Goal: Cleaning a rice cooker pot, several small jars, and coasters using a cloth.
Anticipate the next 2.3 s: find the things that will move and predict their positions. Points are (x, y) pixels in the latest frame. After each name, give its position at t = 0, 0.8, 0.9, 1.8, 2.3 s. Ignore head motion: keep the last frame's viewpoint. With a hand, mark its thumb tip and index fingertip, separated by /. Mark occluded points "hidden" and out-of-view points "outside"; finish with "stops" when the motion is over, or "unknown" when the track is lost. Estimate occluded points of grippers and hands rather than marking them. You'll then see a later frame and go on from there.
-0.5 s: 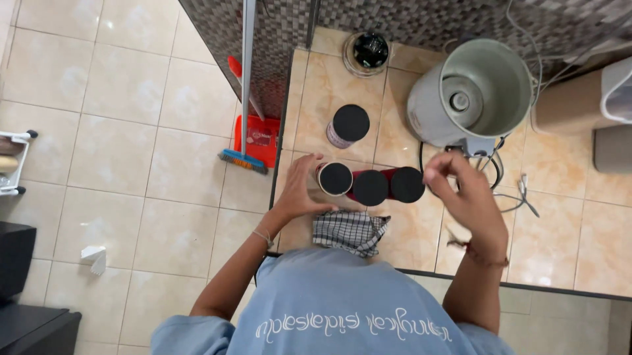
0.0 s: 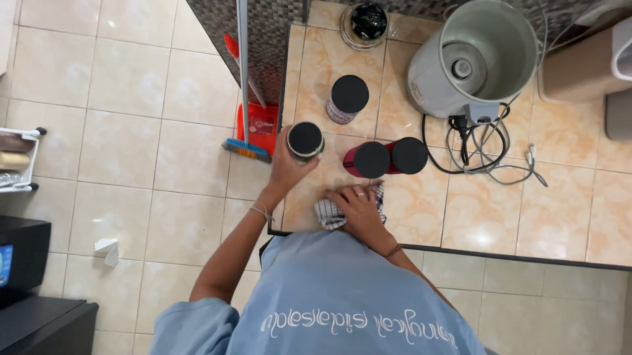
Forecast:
green jar with black lid: (304, 142) (330, 10) outside stops
left hand: (319, 156)/(291, 125) (341, 48)/(313, 12) (335, 52)/(311, 23) (322, 115)/(307, 89) (357, 129)/(343, 88)
right hand: (334, 224)/(327, 195) (324, 227)/(322, 197) (323, 225)/(323, 196) (346, 221)/(345, 203) (363, 182)/(366, 142)

